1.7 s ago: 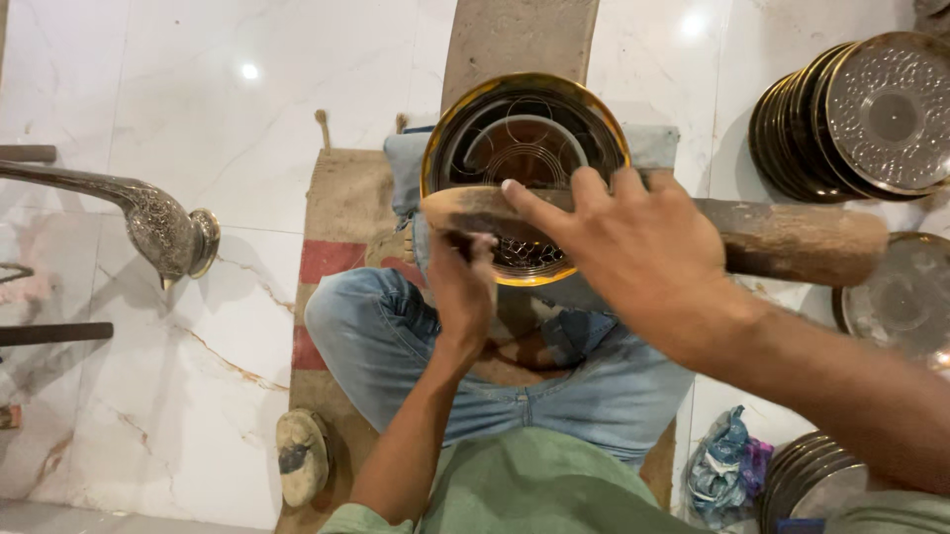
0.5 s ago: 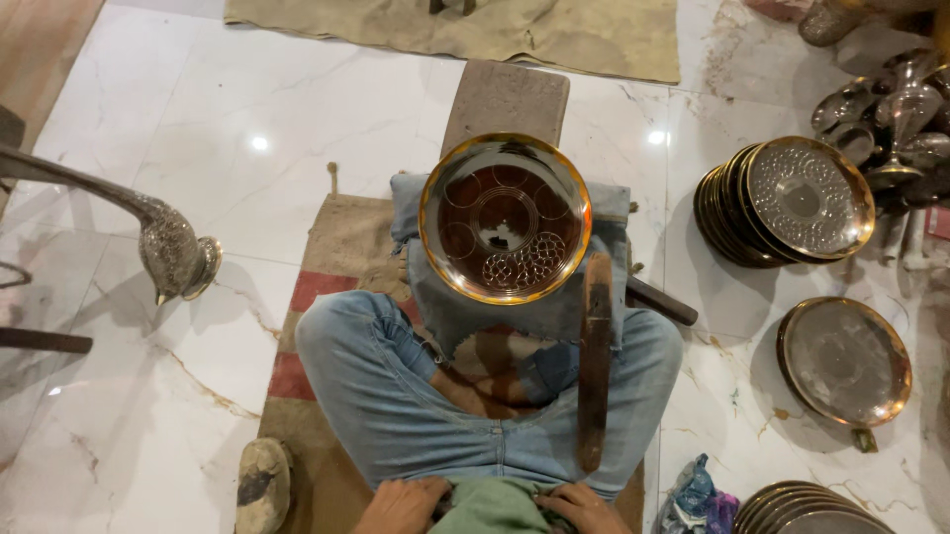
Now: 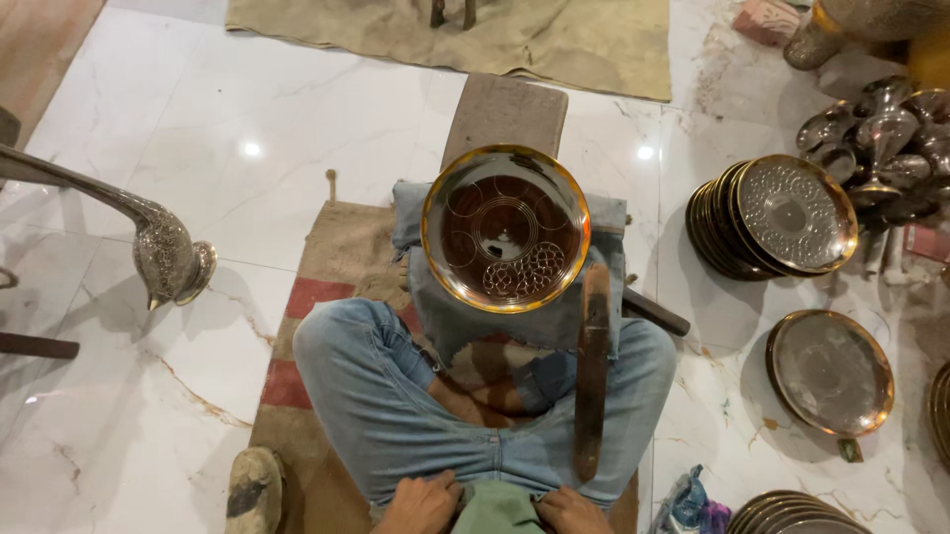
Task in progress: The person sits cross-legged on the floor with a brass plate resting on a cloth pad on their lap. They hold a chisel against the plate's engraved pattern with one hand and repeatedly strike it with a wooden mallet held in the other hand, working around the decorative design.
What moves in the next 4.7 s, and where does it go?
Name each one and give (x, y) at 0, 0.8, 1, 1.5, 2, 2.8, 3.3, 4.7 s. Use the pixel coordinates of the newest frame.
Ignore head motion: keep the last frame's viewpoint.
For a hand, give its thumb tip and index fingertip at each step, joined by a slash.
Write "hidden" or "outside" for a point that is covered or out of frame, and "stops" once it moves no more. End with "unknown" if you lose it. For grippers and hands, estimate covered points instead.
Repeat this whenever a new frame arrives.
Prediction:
wooden mallet stick: (591, 374) (591, 374) (591, 374) (591, 374) (591, 374) (595, 376) (597, 368) (585, 240)
small metal chisel: hidden hidden hidden hidden hidden (520, 250) (548, 276) (474, 258)
left hand: (460, 496)/(459, 488) (472, 482)/(475, 475) (479, 481)/(474, 474) (468, 485)/(472, 480) (401, 459)/(415, 447) (521, 277)/(532, 239) (534, 294)/(566, 266) (494, 264)/(476, 245)
right hand: (521, 509)/(505, 490) (517, 483)/(518, 477) (506, 484)/(512, 484) (502, 455)/(508, 450) (537, 447)/(530, 426) (562, 395)/(616, 351) (569, 378)/(612, 341) (577, 257)/(580, 192)

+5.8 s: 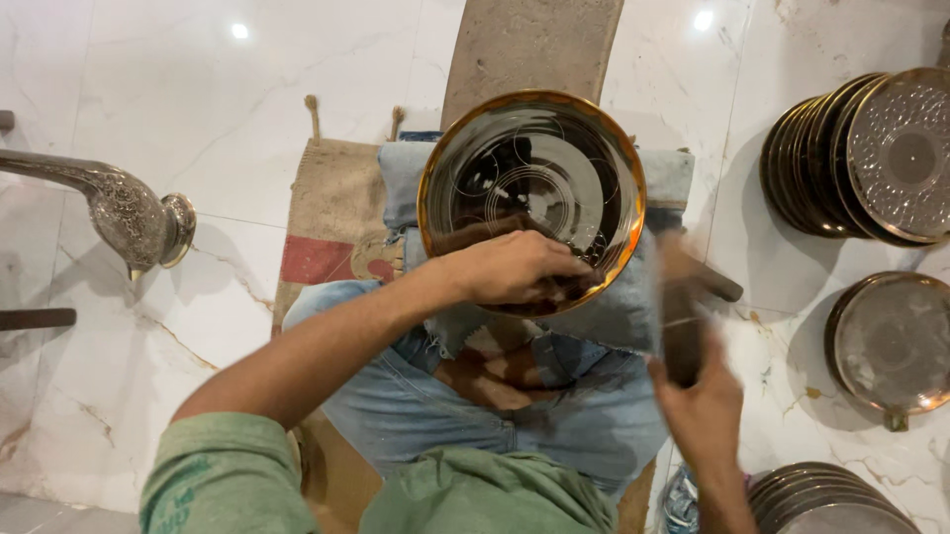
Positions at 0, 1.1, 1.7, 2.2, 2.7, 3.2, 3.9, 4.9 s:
wooden mallet stick: (681, 326) (705, 313) (661, 194) (636, 192) (698, 335) (684, 366) (701, 283) (594, 195)
small metal chisel: (576, 279) (567, 263) (491, 251) (520, 238) (578, 278) (583, 265) (568, 248) (486, 251)
left hand: (561, 299)/(598, 269) (557, 283)/(590, 249) (511, 255)/(498, 236) (533, 258)/(529, 228) (561, 298)/(593, 273) (564, 287)/(601, 258) (552, 271)/(581, 239) (509, 255)/(498, 250)
right hand: (649, 362)/(692, 311) (665, 336)/(714, 280) (641, 202)/(591, 126) (665, 244)/(633, 166) (648, 344)/(705, 308) (637, 381)/(706, 348) (675, 323)/(698, 251) (620, 225)/(551, 146)

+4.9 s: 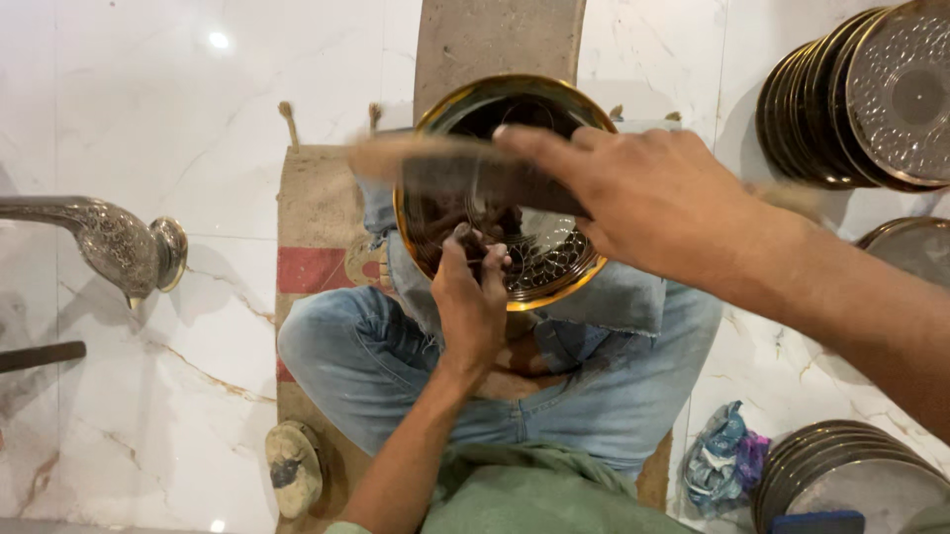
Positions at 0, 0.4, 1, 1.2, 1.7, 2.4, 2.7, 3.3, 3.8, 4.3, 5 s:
wooden mallet stick: (572, 178) (618, 172) (656, 318) (719, 346) (712, 300) (621, 193) (604, 173) (711, 212) (705, 261) (715, 314) (682, 267)
small metal chisel: (471, 245) (509, 229) (566, 261) (557, 221) (575, 245) (463, 250) (469, 245) (496, 237) (560, 230) (558, 214) (558, 218)
left hand: (496, 247)/(483, 242) (524, 244)/(513, 214) (550, 287)/(571, 259) (557, 250)/(568, 206) (561, 267)/(594, 233) (495, 240)/(469, 229) (498, 242)/(474, 231) (511, 243)/(509, 218) (552, 253)/(567, 223) (557, 241)/(575, 194) (553, 240)/(572, 206)
right hand: (604, 206)/(520, 130) (672, 231)/(612, 155) (652, 341)/(695, 291) (662, 343)/(729, 322) (673, 319)/(727, 276) (637, 226)/(575, 137) (605, 204)/(556, 113) (660, 220)/(605, 145) (693, 297)/(709, 229) (662, 342)/(731, 293) (683, 280)/(711, 214)

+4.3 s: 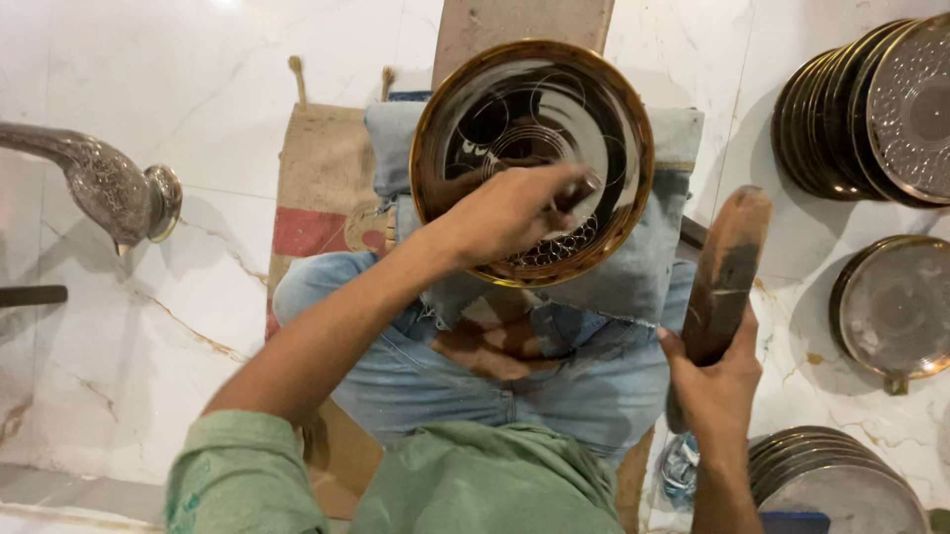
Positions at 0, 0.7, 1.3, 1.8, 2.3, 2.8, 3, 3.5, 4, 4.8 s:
wooden mallet stick: (715, 309) (690, 258) (692, 209) (716, 177) (705, 190) (742, 184) (728, 207) (679, 303) (740, 252) (694, 223)
small metal chisel: (573, 193) (571, 198) (479, 223) (486, 231) (521, 188) (564, 195) (568, 199) (584, 207) (583, 199) (483, 229)
left hand: (569, 220)/(591, 173) (564, 220)/(586, 187) (507, 212)/(485, 203) (506, 217)/(481, 196) (536, 208)/(524, 182) (563, 220)/(561, 197) (568, 222)/(575, 191) (561, 231)/(606, 197) (568, 219)/(601, 186) (504, 219)/(478, 198)
right hand: (660, 332)/(733, 290) (689, 271)/(728, 206) (657, 208)/(549, 147) (632, 197)/(532, 122) (704, 218)/(639, 135) (705, 251)/(722, 174) (691, 267)/(706, 196) (637, 327)/(708, 274) (672, 289)/(737, 218) (633, 224)/(527, 161)

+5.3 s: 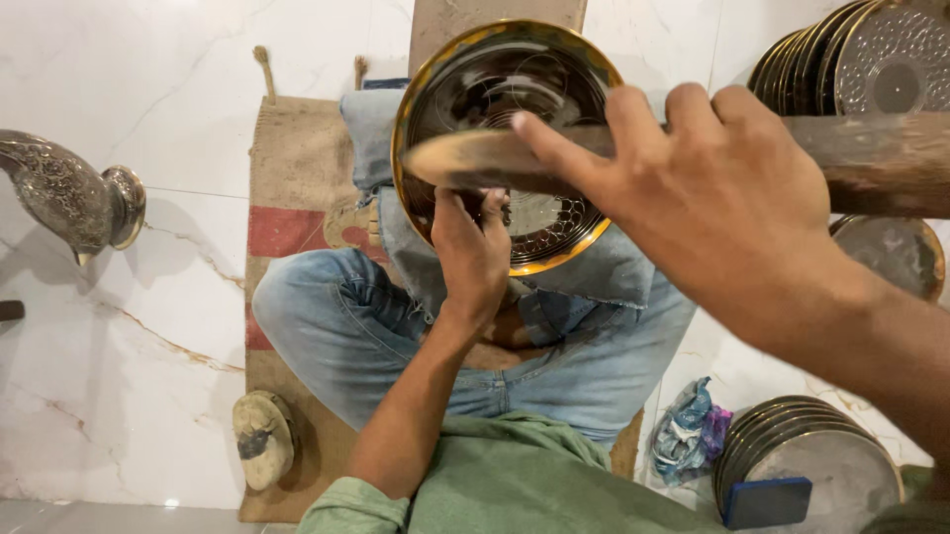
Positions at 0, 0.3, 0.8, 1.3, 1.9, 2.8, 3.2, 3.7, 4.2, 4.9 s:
wooden mallet stick: (690, 160) (671, 160) (701, 206) (630, 203) (769, 181) (693, 221) (691, 247) (663, 296) (713, 342) (715, 265)
small metal chisel: (472, 202) (492, 171) (463, 170) (426, 179) (524, 169) (555, 186) (562, 201) (570, 231) (464, 150) (584, 163)
left hand: (498, 190)/(477, 182) (513, 185)/(500, 168) (491, 163)/(480, 152) (459, 167)/(442, 161) (542, 195)/(534, 141) (548, 210)/(562, 174) (546, 231)/(568, 198) (547, 248)/(586, 223) (492, 171)/(474, 123) (572, 193)/(601, 143)
right hand: (626, 171)/(523, 102) (677, 178)/(580, 104) (698, 229)/(675, 140) (589, 240)/(657, 181) (679, 234)/(809, 168) (694, 244)/(696, 161) (669, 280)/(705, 214) (645, 316)/(701, 273) (644, 337)/(697, 325) (670, 300)/(763, 240)

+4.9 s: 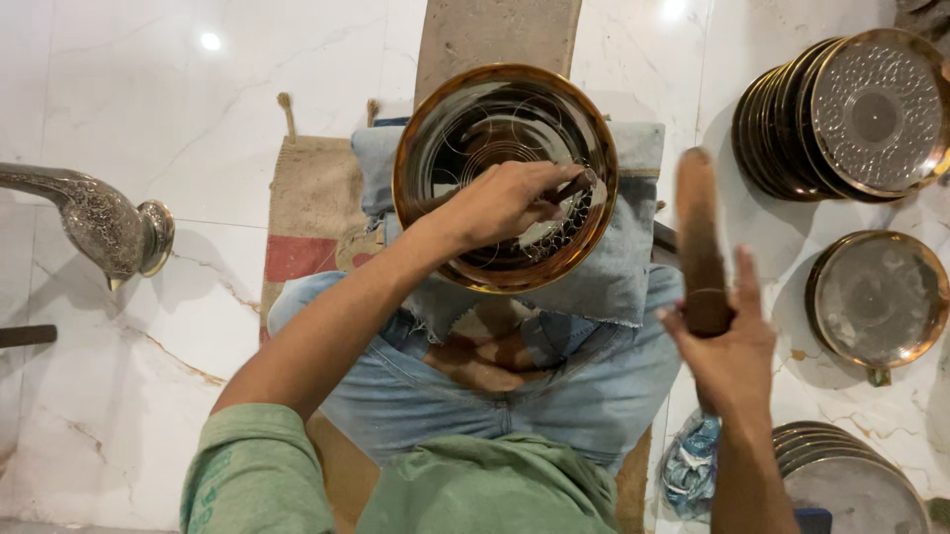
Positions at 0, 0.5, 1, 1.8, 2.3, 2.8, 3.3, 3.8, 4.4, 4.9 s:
wooden mallet stick: (704, 282) (697, 288) (678, 238) (719, 181) (708, 230) (702, 306) (658, 197) (632, 191) (689, 221) (701, 327)
small metal chisel: (570, 187) (580, 220) (550, 190) (540, 187) (561, 199) (577, 233) (509, 196) (510, 195) (540, 199) (579, 252)
left hand: (561, 215)/(584, 168) (561, 238)/(606, 211) (544, 218)/(563, 177) (541, 212)/(541, 164) (554, 225)/(575, 182) (553, 247)/(596, 223) (520, 219)/(515, 182) (527, 218)/(513, 182) (540, 227)/(553, 186) (553, 265)/(592, 242)
right hand: (662, 317)/(748, 256) (642, 323)/(695, 263) (679, 269)/(688, 197) (597, 229)/(621, 196) (672, 269)/(720, 198) (631, 328)/(679, 289) (667, 241)/(615, 151) (610, 220)/(629, 136) (678, 245)/(699, 161) (630, 337)/(690, 305)

